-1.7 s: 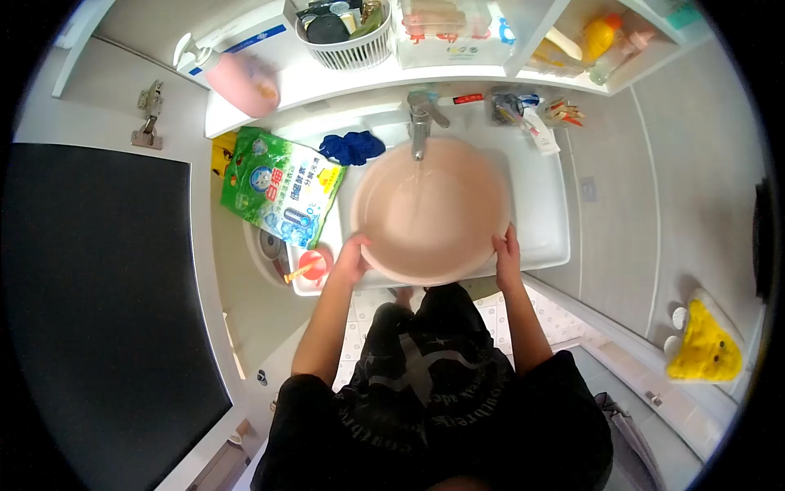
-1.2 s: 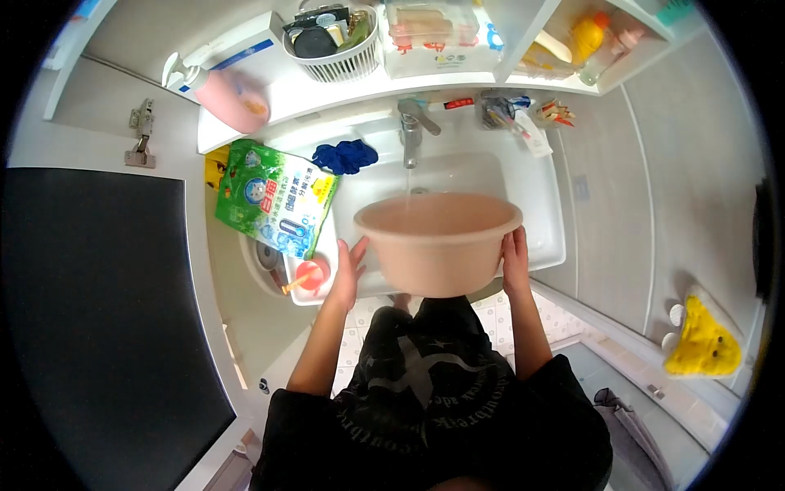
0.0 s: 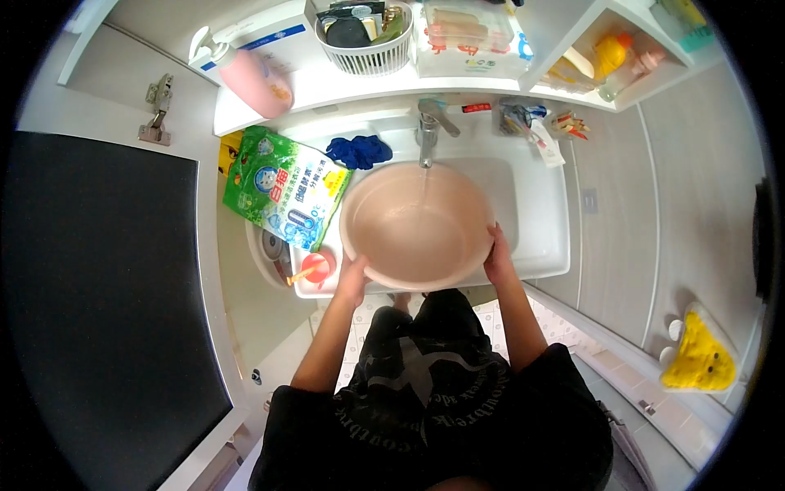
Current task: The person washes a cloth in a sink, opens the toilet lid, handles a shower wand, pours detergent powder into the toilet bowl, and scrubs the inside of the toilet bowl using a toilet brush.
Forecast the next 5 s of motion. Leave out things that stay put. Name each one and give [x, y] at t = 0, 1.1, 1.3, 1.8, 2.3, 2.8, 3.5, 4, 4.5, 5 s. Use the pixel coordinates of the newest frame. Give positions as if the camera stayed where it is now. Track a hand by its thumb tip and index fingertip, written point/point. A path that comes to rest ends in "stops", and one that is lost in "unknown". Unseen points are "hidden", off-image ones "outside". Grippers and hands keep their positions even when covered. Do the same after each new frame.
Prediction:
pink plastic basin: [418, 227] [440, 228] [434, 197] [484, 205] [517, 281] [532, 347] [491, 290] [486, 282] [480, 296] [480, 296]
left hand: [369, 257]/[360, 237] [367, 257]/[391, 253] [390, 245]/[421, 255] [423, 259]/[439, 258] [436, 297]/[443, 291] [461, 338]/[464, 322] [421, 330]/[425, 324] [418, 324]/[422, 319] [408, 292]/[414, 279] [352, 159]/[334, 148]
right hand: [490, 224]/[481, 217] [511, 229]/[522, 183] [494, 248]/[505, 198] [517, 258]/[528, 227] [532, 341]/[528, 329] [492, 389]/[499, 378] [470, 315]/[473, 314] [480, 310]/[475, 316] [478, 317]/[479, 313] [471, 284]/[469, 283]

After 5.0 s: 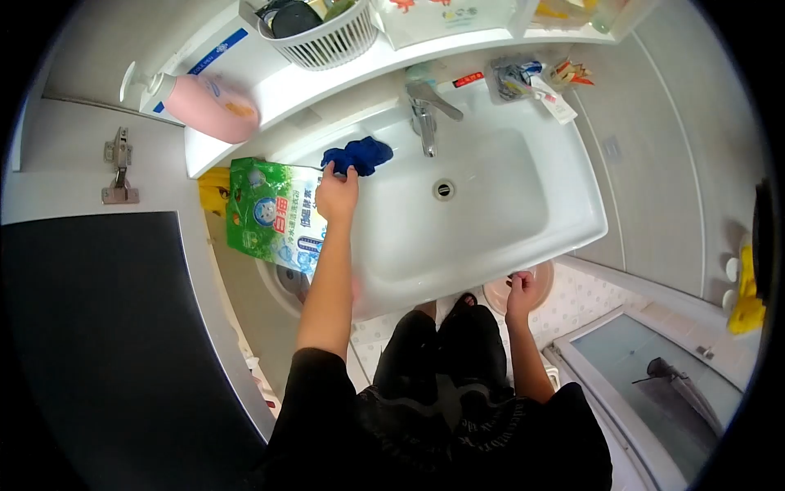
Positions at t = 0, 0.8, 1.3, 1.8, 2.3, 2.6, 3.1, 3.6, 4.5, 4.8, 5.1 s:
dark blue cloth: [357, 156] [374, 171] [398, 184] [417, 178] [420, 179] [419, 180] [413, 182] [424, 183] [427, 188] [444, 189] [432, 190]
chrome faucet lever: [439, 102] [439, 102] [430, 94] [423, 87] [427, 81] [441, 80] stops
left hand: [354, 170]/[332, 163] [343, 158]/[351, 143] [409, 185]/[396, 166] [430, 177]/[419, 160] [436, 178]/[419, 162] [431, 178]/[421, 162] [404, 167]/[408, 160] [415, 160]/[435, 164] [424, 169]/[430, 172] [452, 180]/[444, 177] [432, 167]/[436, 183]
right hand: [515, 275]/[512, 273] [477, 185]/[476, 163] [438, 114]/[438, 82] [428, 96]/[422, 80] [431, 94]/[424, 80] [445, 85]/[442, 75] [440, 162]/[433, 170] [457, 178]/[463, 168] [445, 193]/[449, 187] [460, 175]/[442, 177] [447, 177]/[441, 186]

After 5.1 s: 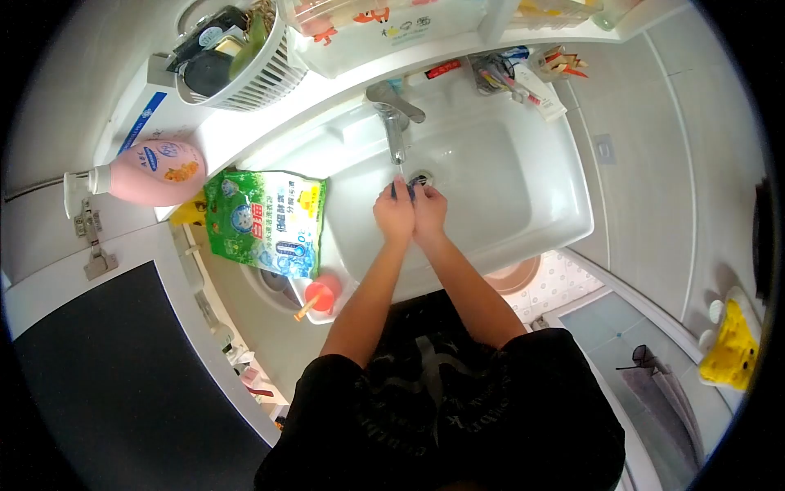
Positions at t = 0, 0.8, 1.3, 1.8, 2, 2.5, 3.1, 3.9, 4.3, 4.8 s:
dark blue cloth: [405, 191] [404, 195] [404, 197] [406, 197] [404, 198] [415, 204] [399, 202] [404, 223] [406, 234] [407, 192]
left hand: [399, 179]/[405, 193] [410, 181]/[405, 179] [392, 193]/[411, 187] [405, 186]/[403, 198] [388, 182]/[398, 199] [415, 202]/[396, 181] [381, 181]/[395, 182] [392, 183]/[407, 185] [372, 191]/[408, 191] [401, 196]/[390, 181]
right hand: [417, 185]/[411, 194] [414, 186]/[405, 192] [403, 197]/[404, 185] [426, 178]/[410, 189] [416, 171]/[413, 188] [435, 190]/[424, 180] [409, 187]/[411, 185] [397, 197]/[396, 178] [388, 185]/[399, 200] [417, 170]/[404, 178]

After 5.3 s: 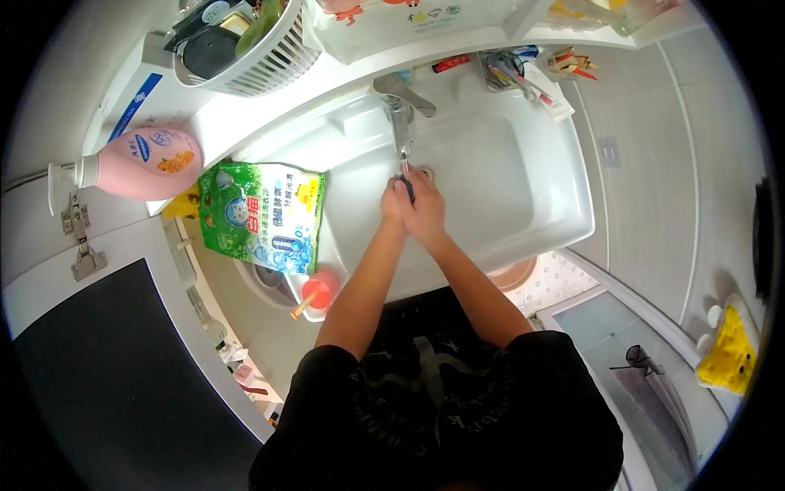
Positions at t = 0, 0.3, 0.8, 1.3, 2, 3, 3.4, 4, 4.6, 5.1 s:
pink plastic basin: [513, 275] [513, 275] [513, 275] [513, 275] [513, 275] [513, 275] [511, 255] [534, 334] [542, 331] [469, 252]
dark blue cloth: [406, 188] [409, 192] [397, 192] [409, 201] [399, 207] [380, 200] [380, 196] [387, 221] [379, 221] [362, 220]
left hand: [390, 172]/[407, 175] [388, 176]/[411, 176] [373, 183]/[413, 178] [390, 191]/[413, 191] [403, 197]/[406, 200] [401, 200]/[411, 196] [401, 199]/[412, 194] [404, 227]/[406, 225] [386, 226]/[389, 232] [365, 227]/[362, 221]
right hand: [400, 185]/[407, 166] [399, 188]/[405, 173] [400, 176]/[406, 186] [401, 204]/[410, 188] [471, 237]/[478, 220] [507, 289]/[506, 291] [503, 273]/[500, 274] [541, 353]/[539, 343] [568, 358]/[567, 338] [511, 303]/[503, 288]

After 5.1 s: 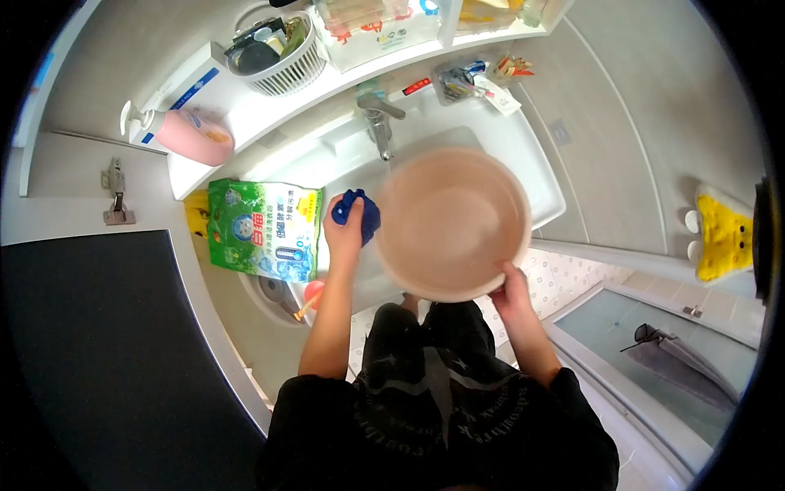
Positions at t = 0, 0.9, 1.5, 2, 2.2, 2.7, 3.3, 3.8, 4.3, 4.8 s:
pink plastic basin: [453, 225] [409, 216] [409, 216] [409, 216] [409, 216] [409, 216] [409, 216] hidden hidden hidden
dark blue cloth: [358, 215] [399, 218] [396, 210] [396, 210] [396, 210] hidden hidden hidden hidden hidden
left hand: [360, 200]/[357, 199] [402, 238]/[402, 217] [386, 230]/[383, 218] [436, 248]/[434, 227] [480, 262]/[486, 238] [608, 331]/[612, 316] [651, 288]/[653, 276] [687, 238]/[687, 224] [687, 202]/[681, 197] [680, 153]/[672, 148]
right hand: [499, 262]/[490, 255] [459, 256]/[451, 263] [471, 263]/[465, 262] [530, 293]/[525, 291] [557, 313]/[554, 311] [607, 371]/[609, 366] [652, 325]/[650, 324] [686, 262]/[683, 260] [694, 231]/[691, 230] [694, 189]/[691, 189]

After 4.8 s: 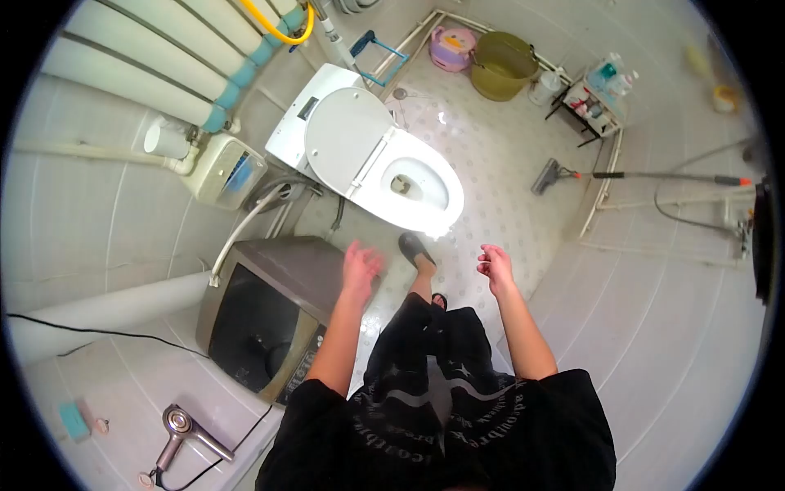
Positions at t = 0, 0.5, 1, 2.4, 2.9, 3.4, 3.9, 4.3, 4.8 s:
white toilet seat: [411, 184] [411, 184] [411, 184] [392, 155] [351, 122] [357, 129] stops
left hand: [364, 250]/[355, 240] [309, 122]/[291, 112] [320, 111]/[309, 102] [306, 107]/[305, 108] [311, 112]/[307, 109] [307, 128]/[296, 116] [332, 263]/[331, 255] [362, 219]/[364, 210] [543, 118]/[541, 116]
right hand: [486, 248]/[481, 247] [432, 153]/[429, 155] [436, 143]/[434, 146] [433, 116]/[421, 123] [341, 81]/[344, 85] [344, 88]/[345, 90] [454, 164]/[445, 157] [563, 167]/[559, 160] [669, 253]/[665, 253]

